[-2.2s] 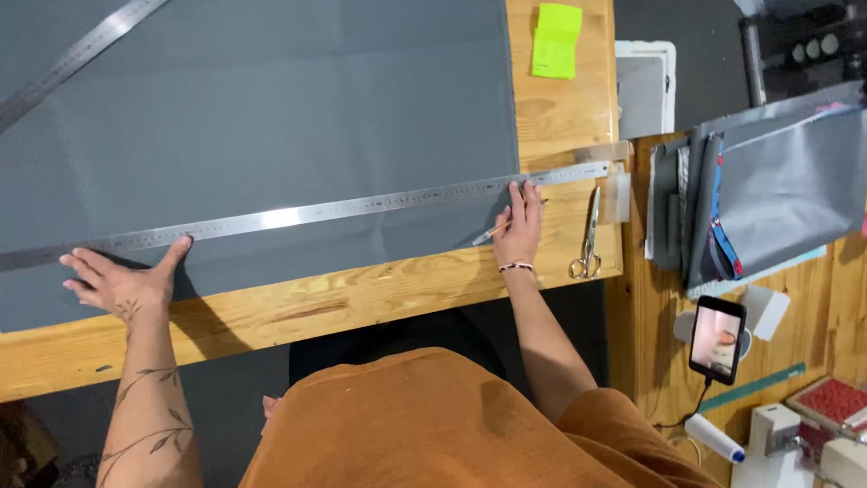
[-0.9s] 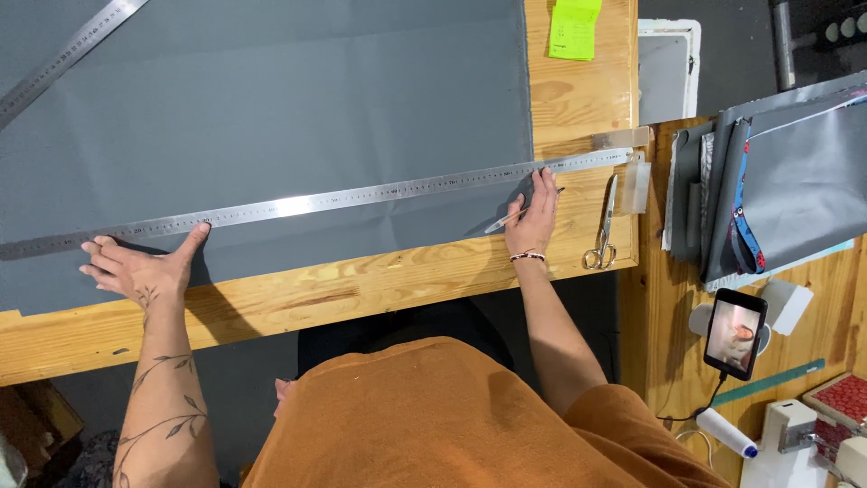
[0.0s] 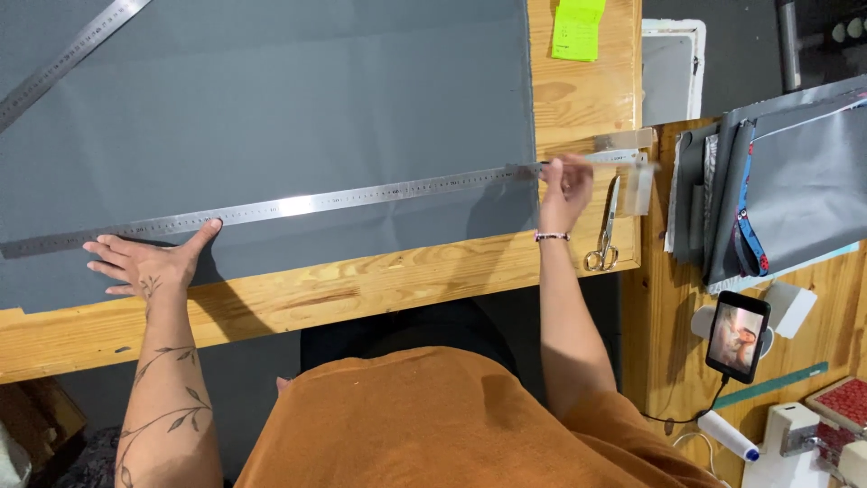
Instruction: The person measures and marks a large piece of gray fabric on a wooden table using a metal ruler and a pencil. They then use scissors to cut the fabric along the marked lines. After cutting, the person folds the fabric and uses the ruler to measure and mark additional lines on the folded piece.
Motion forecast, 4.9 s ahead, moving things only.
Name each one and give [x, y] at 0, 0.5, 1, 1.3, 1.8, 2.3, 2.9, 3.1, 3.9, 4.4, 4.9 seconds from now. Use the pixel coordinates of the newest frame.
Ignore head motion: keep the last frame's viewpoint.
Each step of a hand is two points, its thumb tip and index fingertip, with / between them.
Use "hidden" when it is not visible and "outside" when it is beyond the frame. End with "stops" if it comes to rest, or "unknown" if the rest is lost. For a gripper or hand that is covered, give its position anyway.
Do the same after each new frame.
orange pen: [596, 163] [575, 163] [573, 166] [571, 169] [571, 169] [573, 171] [572, 170] [575, 170] [575, 169] [576, 169] [548, 167]
right hand: [555, 158]/[564, 155] [532, 164]/[541, 162] [534, 166]/[543, 162] [533, 167]/[542, 165] [534, 168]/[541, 166] [534, 170]/[539, 168] [535, 169]/[540, 167] [535, 165]/[543, 164] [534, 165]/[541, 167] [541, 165]/[546, 163] [522, 173]/[523, 168]

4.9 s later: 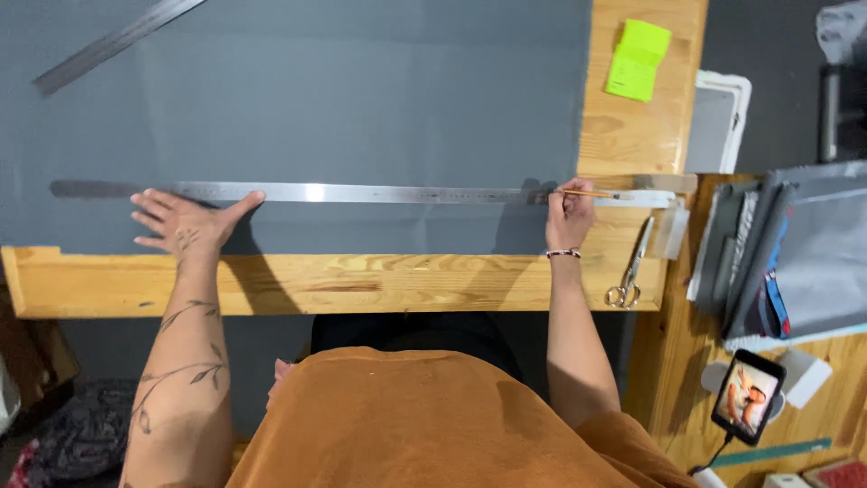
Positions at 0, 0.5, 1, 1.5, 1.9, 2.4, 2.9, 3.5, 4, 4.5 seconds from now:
long metal ruler: [360, 194] [342, 193] [322, 197] [286, 198] [233, 201] [248, 200] [243, 206] [230, 203] [329, 198] [378, 196]
orange pen: [588, 194] [460, 184] [344, 182] [211, 172] [104, 170] [39, 166] [25, 171] [76, 158] [404, 147] [596, 176]
left hand: [261, 194]/[142, 193] [257, 196]/[140, 193] [252, 202]/[136, 198] [247, 203]/[130, 197] [143, 207]/[77, 205] [196, 197]/[131, 194] [182, 196]/[114, 192] [155, 211]/[96, 199] [252, 208]/[139, 199] [324, 223]/[299, 190]
right hand: [561, 196]/[563, 191] [441, 189]/[442, 187] [332, 191]/[329, 189] [208, 190]/[208, 188] [112, 188]/[110, 185] [52, 182]/[46, 182] [33, 188]/[26, 186] [91, 182]/[83, 179] [390, 175]/[390, 174] [561, 212]/[574, 202]

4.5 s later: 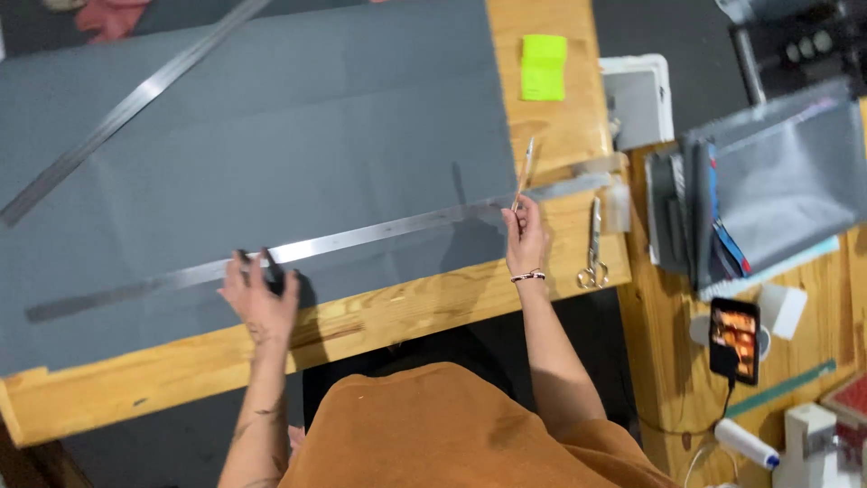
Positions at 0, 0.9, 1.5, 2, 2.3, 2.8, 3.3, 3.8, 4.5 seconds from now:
long metal ruler: [339, 240] [374, 229] [359, 238] [346, 243] [340, 251] [338, 260] [344, 266] [338, 135] [328, 112]
orange pen: [524, 174] [565, 228] stops
left hand: [295, 278]/[264, 253] [354, 263]/[346, 244] [329, 267]/[315, 241] [313, 265]/[310, 245] [313, 270]/[309, 265] [315, 275]/[314, 258] [305, 274]/[311, 269] [286, 145]/[289, 138] [289, 116]/[294, 112]
right hand: [506, 212]/[515, 200] [561, 248]/[571, 245] [507, 266]/[512, 259] [484, 293]/[486, 289] [468, 301]/[471, 295] [432, 258]/[439, 250] [445, 254]/[457, 247] [413, 286]/[423, 261] [420, 290]/[426, 261]

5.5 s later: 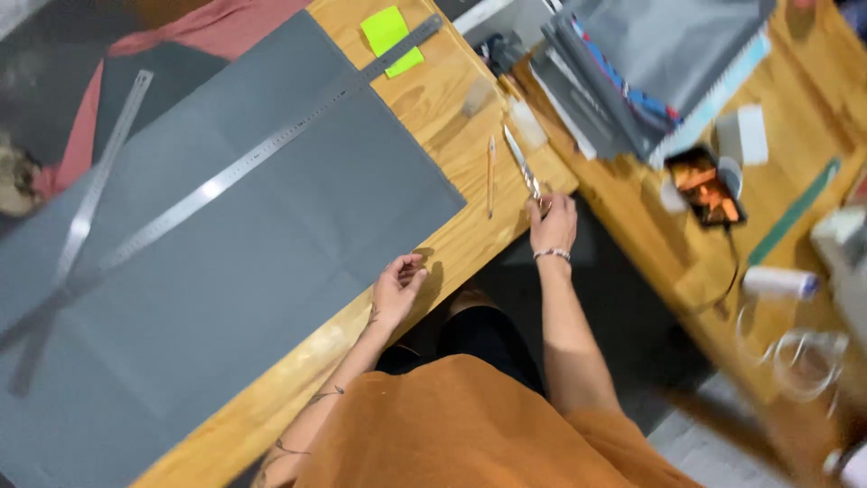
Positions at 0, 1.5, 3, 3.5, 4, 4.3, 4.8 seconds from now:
metal scissors: [528, 176] [444, 46] [421, 71] [412, 77] [409, 79] [404, 82] [397, 85]
left hand: [424, 271]/[419, 257] [440, 154]/[430, 166] [435, 150]/[408, 138] [437, 152]/[408, 140] [439, 153]/[408, 140] [439, 154]/[405, 141] [432, 152]/[394, 147]
right hand: [531, 204]/[542, 201] [470, 60]/[476, 34] [446, 79]/[456, 55] [434, 85]/[445, 60] [431, 88]/[443, 65] [429, 91]/[441, 65] [421, 94]/[432, 70]

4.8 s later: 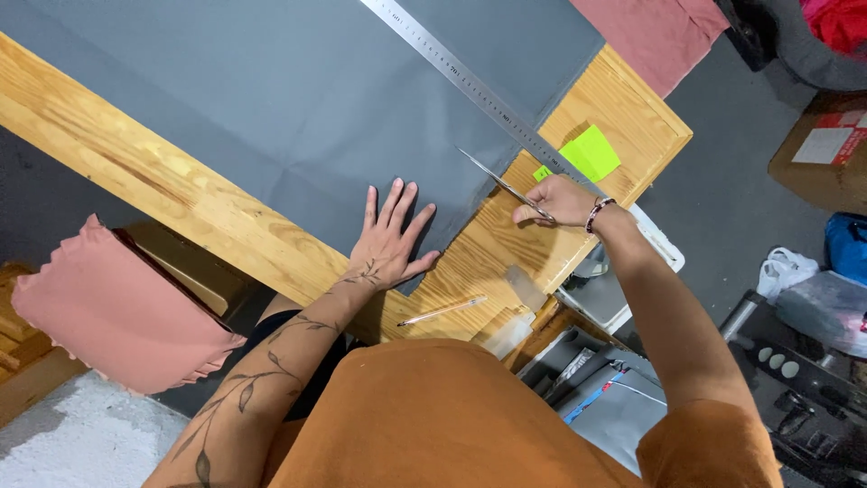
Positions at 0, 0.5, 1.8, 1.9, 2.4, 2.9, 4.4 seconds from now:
metal scissors: [512, 188] [498, 177] [483, 165] [479, 161] [468, 152] [456, 142] [431, 122]
left hand: [439, 251]/[434, 204] [407, 202]/[412, 187] [395, 192]/[346, 116] [395, 190]/[345, 114] [391, 189]/[342, 114] [387, 188]/[339, 113] [360, 170]/[331, 115]
right hand: [508, 218]/[539, 225] [499, 210]/[527, 218] [482, 199]/[510, 203] [475, 194]/[504, 200] [470, 185]/[502, 189] [458, 175]/[493, 178] [430, 154]/[462, 157]

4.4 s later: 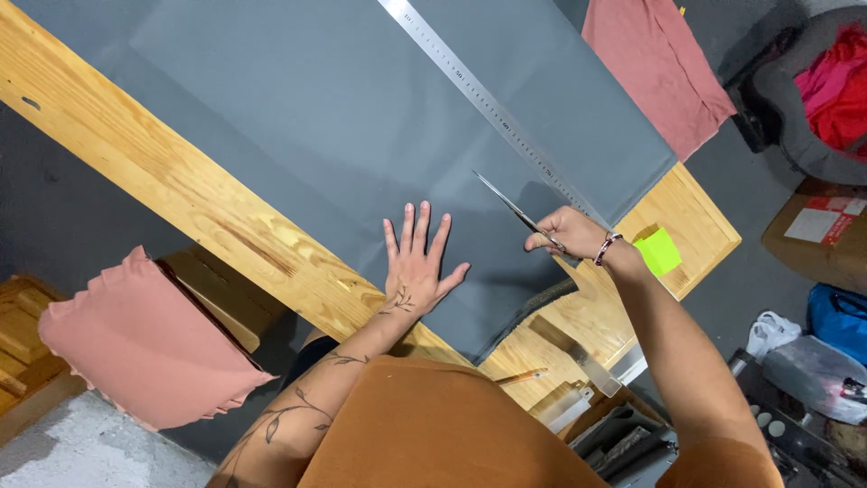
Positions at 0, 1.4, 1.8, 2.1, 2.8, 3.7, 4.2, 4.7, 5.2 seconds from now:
metal scissors: [524, 218] [493, 187] [488, 182] [484, 180] [465, 162] [444, 143] [436, 134] [431, 129] [422, 119]
left hand: [468, 263]/[450, 215] [460, 274]/[447, 223] [454, 274]/[446, 226] [454, 272]/[446, 226] [453, 272]/[445, 224] [448, 269]/[441, 223] [447, 269]/[439, 222] [403, 244]/[394, 206] [338, 199]/[313, 155]
right hand: [521, 247]/[550, 252] [491, 218]/[522, 225] [486, 214]/[514, 222] [482, 213]/[509, 219] [461, 195]/[489, 203] [438, 176]/[471, 184] [430, 164]/[461, 175] [427, 162]/[460, 171] [418, 153]/[450, 161]

